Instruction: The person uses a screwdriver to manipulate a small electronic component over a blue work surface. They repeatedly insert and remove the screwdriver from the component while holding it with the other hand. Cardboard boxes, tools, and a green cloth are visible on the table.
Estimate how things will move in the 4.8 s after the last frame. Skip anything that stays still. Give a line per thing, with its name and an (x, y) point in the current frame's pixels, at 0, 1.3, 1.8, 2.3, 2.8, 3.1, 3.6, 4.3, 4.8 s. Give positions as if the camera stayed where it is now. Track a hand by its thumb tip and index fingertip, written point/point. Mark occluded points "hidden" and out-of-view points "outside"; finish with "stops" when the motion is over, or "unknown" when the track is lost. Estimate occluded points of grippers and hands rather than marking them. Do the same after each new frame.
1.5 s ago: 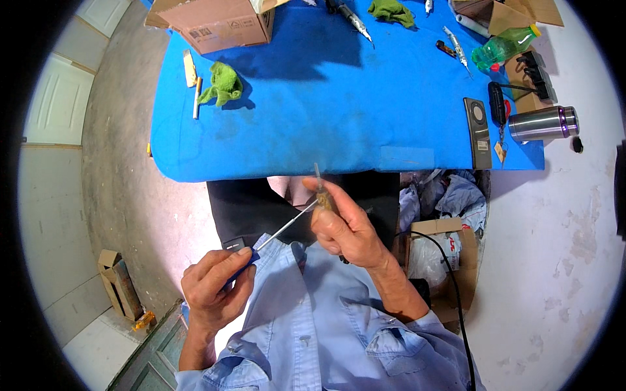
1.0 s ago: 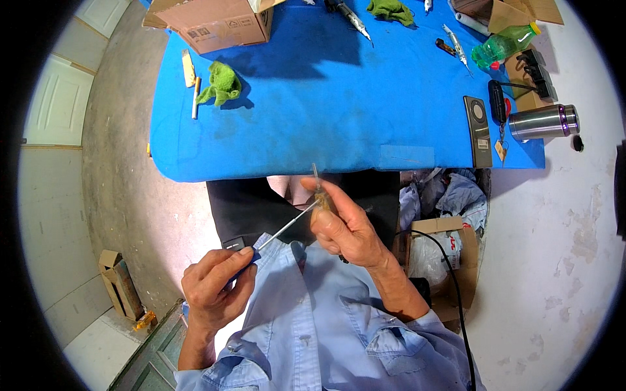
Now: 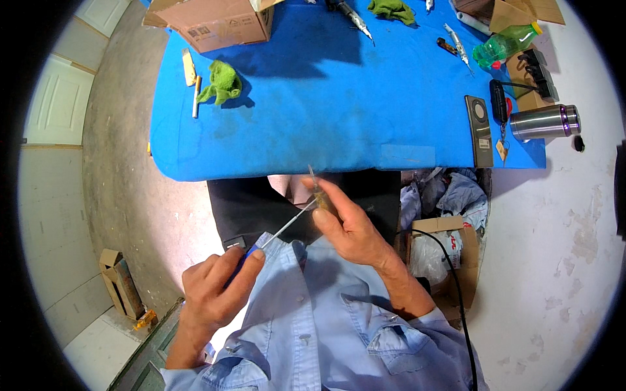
blue-handled screwdriver: (264, 245) (281, 220) (282, 219) (269, 220) (274, 222) (278, 218) (273, 220) (278, 218) (279, 215)
small brass-colored component with metal tip: (324, 203) (319, 192) stops
left hand: (249, 267)/(259, 252) (252, 246)/(276, 220) (266, 246)/(275, 224) (263, 227)/(264, 224) (264, 240)/(272, 230) (252, 245)/(272, 220) (268, 228)/(265, 221) (261, 243)/(273, 225) (257, 243)/(273, 223)
right hand: (315, 214)/(312, 183) (310, 195)/(313, 198) (308, 196)/(310, 192) (309, 198)/(313, 187) (312, 193)/(315, 186) (312, 196)/(315, 188) (310, 199)/(317, 185) (314, 192)/(318, 186) (314, 195)/(316, 189)

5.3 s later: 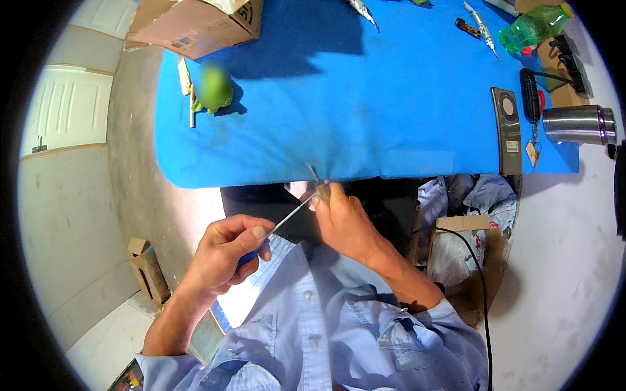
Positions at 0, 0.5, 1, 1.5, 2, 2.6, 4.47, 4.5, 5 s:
blue-handled screwdriver: (270, 234) (277, 228) (279, 223) (276, 227) (268, 232) (274, 233) (266, 227) (269, 226) (241, 202)
small brass-colored component with metal tip: (325, 195) (326, 193) (324, 195) (323, 196) (326, 192) (327, 193) (325, 190) (327, 189) (330, 211)
left hand: (264, 229)/(270, 229) (257, 254)/(271, 229) (249, 257)/(275, 223) (269, 230)/(279, 228) (261, 247)/(262, 229) (260, 252)/(269, 237) (260, 222)/(272, 222) (262, 222)/(273, 222) (253, 213)/(251, 201)
right hand: (319, 201)/(324, 188) (320, 197)/(322, 192) (315, 203)/(319, 192) (315, 203)/(323, 188) (319, 197)/(320, 184) (317, 199)/(318, 190) (323, 201)/(334, 191) (324, 201)/(335, 190) (320, 227)/(315, 222)

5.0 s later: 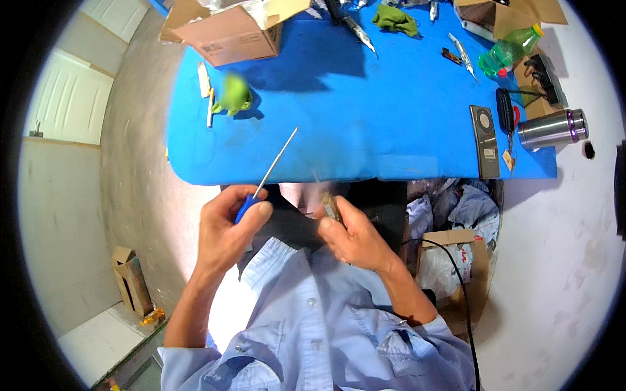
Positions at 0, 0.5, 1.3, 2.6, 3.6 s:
blue-handled screwdriver: (258, 191) (266, 191) (260, 194) (266, 102) (257, 111)
small brass-colored component with metal tip: (332, 209) (305, 240) (295, 246) (331, 199) (324, 207)
left hand: (266, 204)/(263, 195) (284, 202)/(283, 198) (278, 202)/(281, 202) (267, 125)/(263, 104) (318, 218)/(309, 222)
right hand: (323, 223)/(318, 220) (301, 261)/(294, 252) (293, 262)/(283, 248) (321, 208)/(316, 203) (323, 217)/(311, 202)

